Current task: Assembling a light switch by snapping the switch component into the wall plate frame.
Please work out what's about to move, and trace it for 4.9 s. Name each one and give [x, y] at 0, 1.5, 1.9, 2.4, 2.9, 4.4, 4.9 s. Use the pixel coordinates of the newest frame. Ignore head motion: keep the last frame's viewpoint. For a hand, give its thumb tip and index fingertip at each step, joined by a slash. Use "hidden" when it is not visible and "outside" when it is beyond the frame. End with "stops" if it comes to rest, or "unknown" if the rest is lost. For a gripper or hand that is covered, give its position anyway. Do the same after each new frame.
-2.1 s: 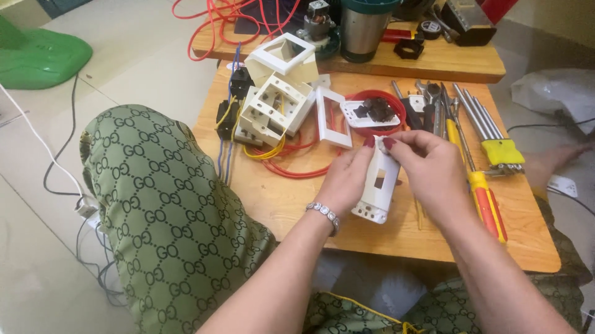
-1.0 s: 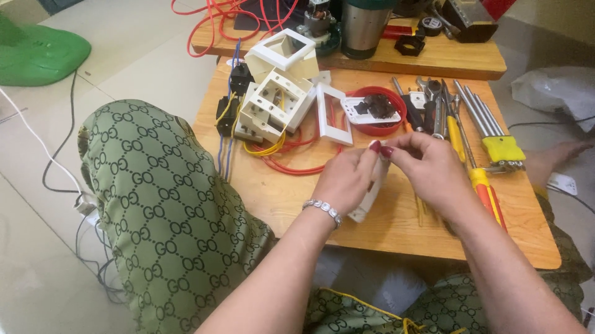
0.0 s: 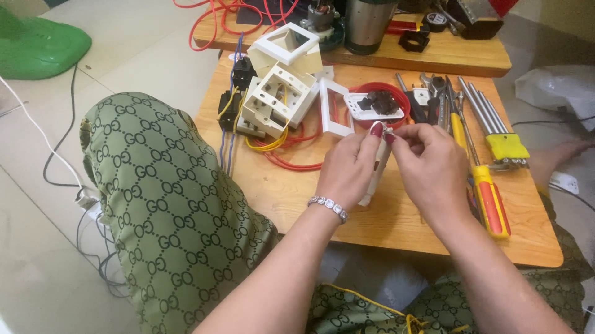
white switch wall plate with small rectangular hole: [377, 167] [373, 158] [375, 159] [364, 155] [341, 148] [333, 143] [333, 139]
small whitish piece: [388, 134] hidden [397, 124] [381, 139] [366, 154] hidden hidden
left hand: [377, 130]/[379, 148] [362, 127]/[373, 139] [370, 124]/[377, 133] [357, 122]/[362, 133] [322, 121]/[333, 129] [303, 105]/[324, 104] [308, 99]/[326, 91]
right hand: [396, 145]/[395, 136] [393, 139]/[389, 129] [402, 135]/[400, 127] [392, 144]/[390, 134] [371, 163]/[369, 156] [352, 175]/[349, 170] [348, 173]/[347, 174]

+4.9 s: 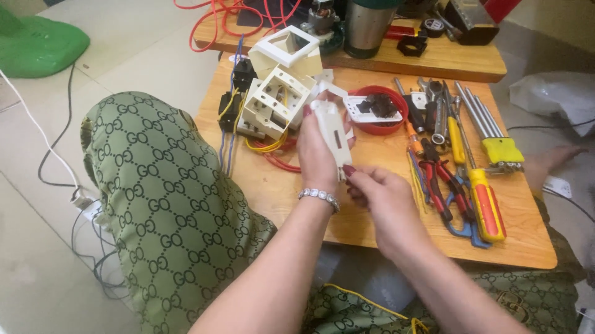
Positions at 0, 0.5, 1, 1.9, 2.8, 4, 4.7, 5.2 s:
small whitish piece: hidden hidden hidden hidden [346, 166] [356, 157] hidden hidden
left hand: [310, 100]/[326, 93] [298, 106]/[313, 107] [337, 114]/[344, 99] [299, 99]/[326, 99] [291, 113]/[309, 107] [294, 106]/[311, 89] [313, 104]/[328, 91] [323, 101]/[337, 101]
right hand: [348, 174]/[346, 175] [351, 178]/[345, 169] [349, 184]/[346, 180] [351, 174]/[349, 166] [355, 168]/[354, 161] [349, 165]/[354, 153] [347, 174]/[357, 172] [350, 177]/[358, 174]

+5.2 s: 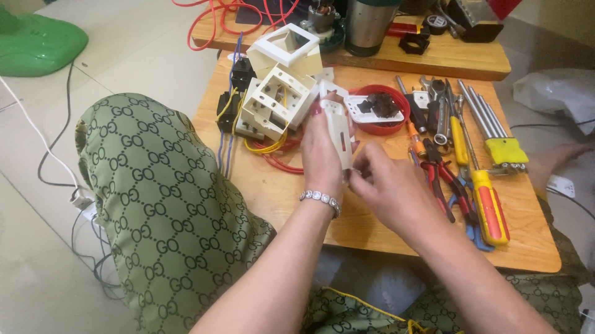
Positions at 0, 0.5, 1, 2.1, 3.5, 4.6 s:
white switch wall plate with small rectangular hole: [338, 139] [329, 141] [326, 136] [324, 137] [331, 134] [349, 131]
small whitish piece: hidden [360, 159] [360, 158] [369, 161] [349, 168] hidden
left hand: [322, 99]/[337, 100] [291, 103]/[315, 109] [293, 100]/[311, 96] [289, 101]/[305, 85] [298, 93]/[323, 86] [323, 92]/[348, 76]
right hand: [350, 177]/[359, 174] [367, 159]/[368, 149] [368, 168]/[369, 159] [374, 161]/[375, 144] [354, 173]/[352, 174] [353, 185]/[346, 176]

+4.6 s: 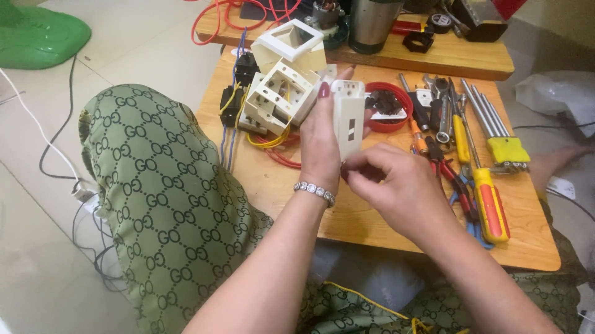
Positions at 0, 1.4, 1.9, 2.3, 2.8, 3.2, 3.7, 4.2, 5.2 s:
white switch wall plate with small rectangular hole: [349, 125] [350, 127] [346, 125] [349, 125] [341, 121] [339, 120] [329, 124] [335, 125] [355, 129]
small whitish piece: hidden [364, 163] [342, 165] [370, 164] [363, 157] [351, 159] [346, 157] hidden hidden
left hand: [323, 86]/[348, 70] [323, 84]/[346, 68] [321, 83]/[345, 68] [319, 78]/[347, 69] [305, 92]/[328, 67] [300, 90]/[330, 64] [295, 100]/[315, 74] [302, 98]/[323, 71] [347, 98]/[362, 94]
right hand: [352, 179]/[346, 170] [373, 160]/[365, 151] [354, 171]/[347, 166] [379, 160]/[370, 148] [372, 161]/[367, 159] [362, 169]/[358, 160] [351, 166]/[352, 157] [355, 161]/[350, 160] [361, 171]/[357, 167]

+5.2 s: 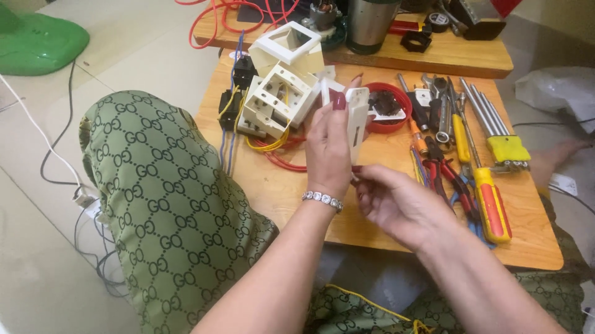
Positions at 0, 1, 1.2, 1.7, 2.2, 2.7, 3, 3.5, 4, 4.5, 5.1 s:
white switch wall plate with small rectangular hole: [356, 130] [352, 146] [370, 139] [361, 154] [353, 151] [353, 154] [350, 151] [332, 149] [335, 145] [340, 152] [354, 156]
left hand: [347, 99]/[363, 95] [346, 118]/[356, 124] [370, 112]/[377, 113] [358, 121]/[367, 113] [345, 124]/[349, 125] [343, 125]/[352, 130] [340, 123]/[350, 130] [318, 119]/[331, 127] [322, 114]/[332, 119] [330, 118]/[335, 112] [328, 113]/[357, 116]
right hand: [361, 172]/[358, 168] [347, 187]/[344, 183] [355, 188]/[351, 187] [351, 199]/[343, 195] [349, 199]/[343, 194] [351, 193]/[347, 194] [351, 183]/[347, 185] [341, 194]/[340, 188] [339, 187]/[339, 182] [351, 174]/[343, 158] [368, 159]/[357, 150]

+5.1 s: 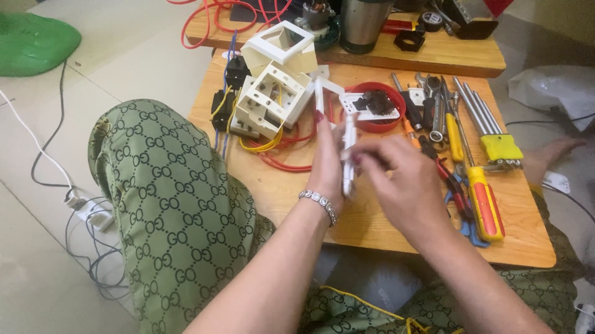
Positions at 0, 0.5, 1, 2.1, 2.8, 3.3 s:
white switch wall plate with small rectangular hole: [349, 155] [359, 177] [360, 185] [366, 176] [365, 176] [361, 173]
left hand: [322, 113]/[351, 116] [346, 127]/[372, 137] [353, 137]/[376, 157] [386, 140]/[377, 125] [371, 129]/[372, 140] [360, 130]/[378, 133]
right hand: [362, 158]/[351, 149] [361, 154]/[361, 143] [371, 153]/[367, 144] [396, 146]/[395, 142] [373, 149]/[383, 136] [376, 149]/[371, 139]

